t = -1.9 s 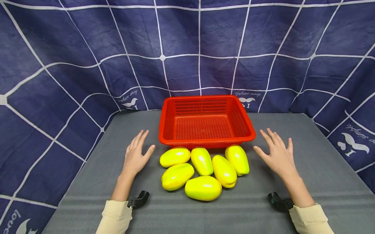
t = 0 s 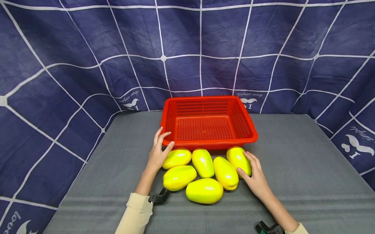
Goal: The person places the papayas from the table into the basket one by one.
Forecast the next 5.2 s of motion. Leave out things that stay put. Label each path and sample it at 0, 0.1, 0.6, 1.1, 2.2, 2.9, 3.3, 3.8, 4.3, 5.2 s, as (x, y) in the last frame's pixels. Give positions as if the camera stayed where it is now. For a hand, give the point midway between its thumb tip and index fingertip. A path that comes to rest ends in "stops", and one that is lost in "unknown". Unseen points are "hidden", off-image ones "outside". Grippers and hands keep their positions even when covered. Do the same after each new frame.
yellow-green papaya: (239, 162) (239, 162) (239, 162) (240, 162) (242, 162) (244, 163) (245, 158) (244, 139) (240, 128) (235, 134)
left hand: (169, 139) (169, 138) (171, 140) (173, 142) stops
right hand: (240, 163) (241, 162) (242, 162) (242, 162) (246, 160) (246, 163) (248, 159) (247, 139) (243, 127) (233, 131)

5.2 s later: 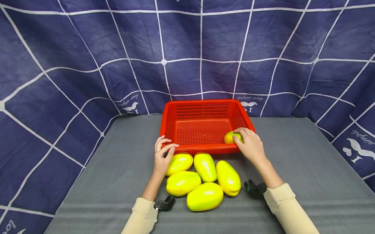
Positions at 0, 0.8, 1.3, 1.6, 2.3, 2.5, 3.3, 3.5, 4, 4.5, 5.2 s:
yellow-green papaya: (229, 177) (229, 177) (229, 177) (229, 177) (229, 177) (229, 176) (231, 172) (231, 171) (234, 170) (236, 160) (237, 144)
right hand: (233, 135) (242, 139) (239, 155) (233, 167) (230, 174) (230, 175) (236, 170) (236, 170) (238, 169) (240, 161) (240, 143)

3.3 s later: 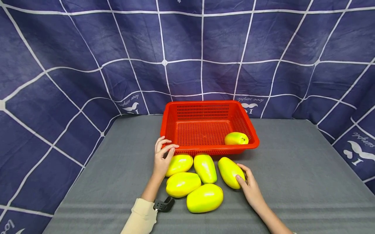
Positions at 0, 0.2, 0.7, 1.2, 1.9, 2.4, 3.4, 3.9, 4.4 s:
yellow-green papaya: (231, 173) (231, 173) (234, 171) (237, 161) (238, 145) (231, 138) (221, 135) (217, 139) (190, 136)
right hand: (236, 172) (236, 172) (238, 171) (240, 163) (241, 144) (233, 134) (219, 132) (214, 135) (216, 134)

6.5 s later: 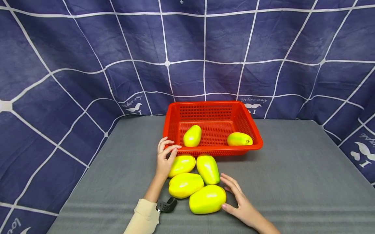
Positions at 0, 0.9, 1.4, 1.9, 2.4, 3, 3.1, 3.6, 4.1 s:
yellow-green papaya: (207, 200) (207, 201) (211, 201) (213, 195) (225, 169) (237, 148) (238, 143) (234, 136) (230, 136)
right hand: (220, 194) (216, 199) (220, 197) (224, 192) (235, 170) (248, 148) (250, 144) (240, 138) (233, 136)

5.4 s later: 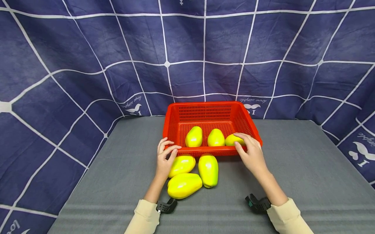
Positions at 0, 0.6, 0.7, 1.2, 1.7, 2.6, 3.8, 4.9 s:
yellow-green papaya: (208, 171) (208, 171) (208, 171) (208, 171) (208, 171) (208, 170) (232, 131) (227, 132)
right hand: (234, 140) (224, 156) (219, 159) (200, 178) (201, 178) (208, 178) (230, 133) (224, 137)

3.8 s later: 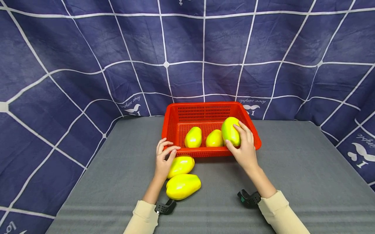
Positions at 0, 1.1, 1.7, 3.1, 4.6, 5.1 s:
yellow-green papaya: (183, 187) (183, 187) (183, 187) (183, 186) (235, 138) (249, 133)
right hand: (229, 134) (224, 138) (207, 155) (186, 186) (242, 142) (255, 137)

